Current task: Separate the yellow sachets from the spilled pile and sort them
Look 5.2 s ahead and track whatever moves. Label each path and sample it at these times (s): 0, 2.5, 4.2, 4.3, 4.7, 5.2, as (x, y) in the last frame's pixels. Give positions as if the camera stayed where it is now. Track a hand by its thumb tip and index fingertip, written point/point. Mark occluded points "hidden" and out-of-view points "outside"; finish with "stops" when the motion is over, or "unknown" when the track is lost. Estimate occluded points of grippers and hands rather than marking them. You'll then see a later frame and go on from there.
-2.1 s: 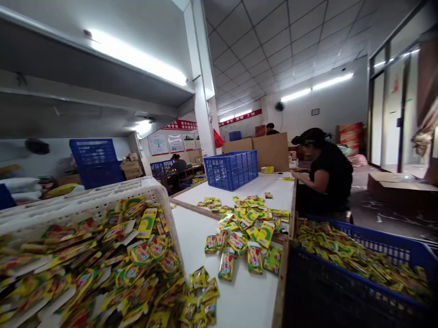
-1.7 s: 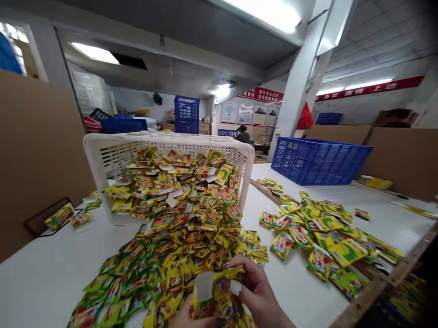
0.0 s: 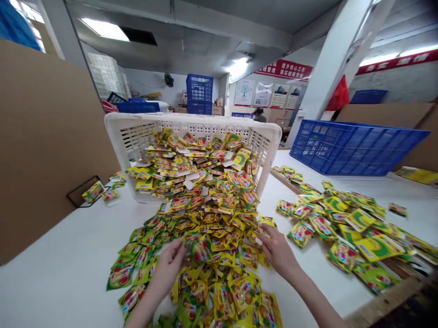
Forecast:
bunch of yellow and green sachets: (196, 248) (254, 255) hidden hidden hidden hidden
small yellow carton: hidden (216, 265) (233, 294) (235, 292) hidden hidden
left hand: (190, 242)/(190, 236) (229, 272)/(224, 263) (248, 320)/(242, 271) (246, 312)/(237, 261) (175, 259)/(171, 247) (171, 230)/(171, 233)
right hand: (263, 241)/(254, 237) (255, 260)/(254, 252) (244, 322)/outside (255, 302)/(250, 308) (283, 258)/(273, 249) (267, 268)/(272, 262)

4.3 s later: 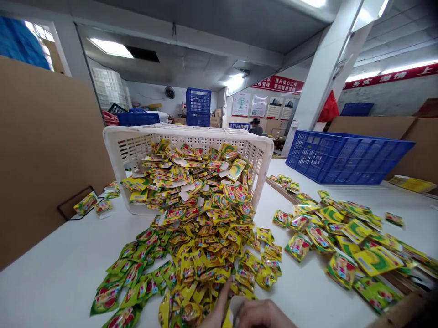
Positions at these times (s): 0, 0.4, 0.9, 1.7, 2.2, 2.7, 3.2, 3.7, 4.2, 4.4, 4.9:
bunch of yellow and green sachets: hidden hidden hidden (231, 285) (270, 286) (278, 285) (252, 275) (258, 306) hidden hidden hidden
small yellow carton: hidden hidden hidden hidden (227, 187) (215, 216) (238, 298) (245, 324) outside (331, 238) (330, 241)
left hand: outside/(233, 279) (168, 277)/(165, 263) (165, 245)/(165, 248) (220, 284)/(224, 278) (233, 185)/(226, 182) (217, 210)/(216, 208) (262, 322)/(251, 296) outside/(262, 315) outside/(255, 298) (179, 290)/(178, 269) (181, 274)/(175, 267)
right hand: (251, 327)/outside (282, 276)/(271, 266) (263, 288)/(269, 281) (229, 295)/(230, 269) (271, 288)/(264, 276) (288, 305)/(281, 297) (250, 283)/(251, 271) (275, 327)/(253, 313) outside (333, 244)/(326, 229) (282, 273)/(278, 269)

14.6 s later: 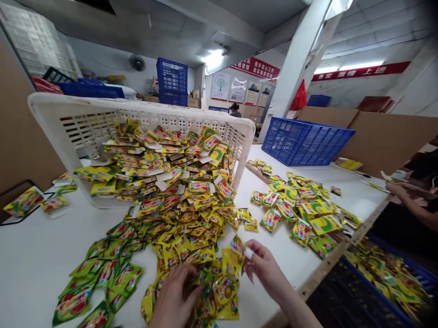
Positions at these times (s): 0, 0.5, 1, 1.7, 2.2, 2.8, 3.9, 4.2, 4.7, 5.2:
bunch of yellow and green sachets: (236, 250) (206, 270) (245, 253) (237, 280) (233, 286) (249, 280) hidden hidden hidden hidden
small yellow carton: (201, 187) (201, 187) (203, 187) (219, 263) (211, 280) (229, 321) outside hidden hidden hidden
bunch of yellow and green sachets: hidden hidden hidden hidden hidden hidden hidden (166, 324) (211, 311) (234, 289)
left hand: (201, 282)/(198, 278) (197, 270)/(203, 262) (214, 199)/(212, 194) (210, 282)/(210, 247) (200, 307)/(197, 259) outside/(244, 320) outside/(236, 306) outside/(163, 305) (196, 301)/(199, 299) (233, 301)/(238, 277)
right hand: (241, 248)/(239, 251) (218, 272)/(217, 270) (250, 262)/(241, 249) (240, 284)/(229, 278) (232, 291)/(225, 284) (249, 282)/(243, 278) outside (262, 269)/(249, 249) (231, 308)/(218, 300) (240, 293)/(228, 273)

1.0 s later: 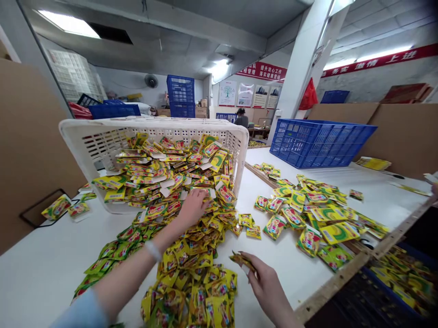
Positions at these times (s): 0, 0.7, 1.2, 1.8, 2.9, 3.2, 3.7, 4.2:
bunch of yellow and green sachets: (242, 261) (227, 288) (222, 293) (232, 287) hidden hidden hidden hidden
small yellow carton: (200, 194) (211, 270) (204, 287) (211, 327) outside hidden hidden hidden
bunch of yellow and green sachets: hidden hidden hidden hidden hidden (161, 327) (199, 317) (225, 297)
left hand: (211, 205)/(210, 200) (202, 288)/(204, 253) (194, 314)/(193, 265) outside outside/(230, 317) outside/(159, 308) (185, 305)/(191, 304) (222, 309)/(229, 285)
right hand: (246, 271)/(238, 257) (228, 292)/(220, 286) (219, 298)/(216, 291) (232, 289)/(228, 285) outside (258, 280)/(245, 258) (218, 316)/(206, 306) (231, 302)/(222, 281)

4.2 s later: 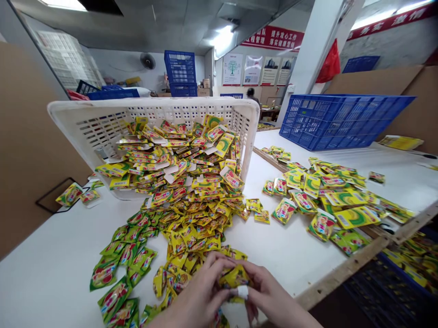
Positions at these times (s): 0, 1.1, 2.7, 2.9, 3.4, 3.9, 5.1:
bunch of yellow and green sachets: (233, 280) (276, 264) hidden hidden hidden hidden hidden
small yellow carton: hidden (218, 172) hidden (309, 197) (302, 202) stops
green sachet: hidden hidden hidden outside (166, 287) (213, 265) (223, 301)
yellow sachet: hidden hidden (234, 259) (234, 259) (230, 258) (209, 284) (223, 310)
left hand: (231, 291)/(238, 269) (226, 180)/(224, 180) unknown
right hand: (240, 284)/(230, 264) (277, 266)/(279, 268) unknown

